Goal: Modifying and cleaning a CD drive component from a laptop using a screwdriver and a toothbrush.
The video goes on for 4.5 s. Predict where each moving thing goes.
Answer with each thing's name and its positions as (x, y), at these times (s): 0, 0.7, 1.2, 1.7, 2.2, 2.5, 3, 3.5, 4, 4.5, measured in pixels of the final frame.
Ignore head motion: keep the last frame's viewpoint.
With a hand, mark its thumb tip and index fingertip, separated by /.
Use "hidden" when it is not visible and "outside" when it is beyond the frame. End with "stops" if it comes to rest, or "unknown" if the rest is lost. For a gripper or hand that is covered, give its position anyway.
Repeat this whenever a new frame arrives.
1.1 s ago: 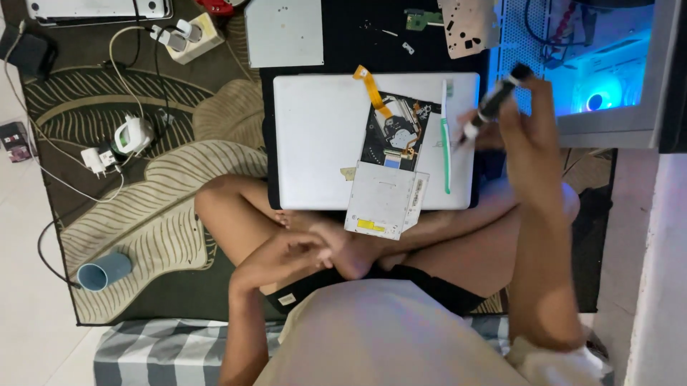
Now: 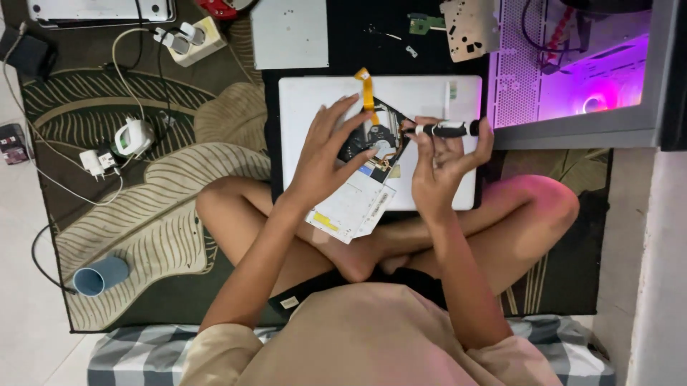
black and silver screwdriver: (442, 130) (435, 116) (419, 117) (417, 123) (416, 120) (419, 120) (421, 124) (422, 121) (423, 118) (428, 117)
right hand: (424, 135)/(490, 121) (421, 126)/(465, 106) (407, 127)/(436, 103) (400, 128)/(426, 112) (397, 127)/(426, 109) (403, 124)/(437, 105) (406, 126)/(439, 106) (408, 129)/(439, 108) (413, 128)/(447, 108) (414, 124)/(453, 105)

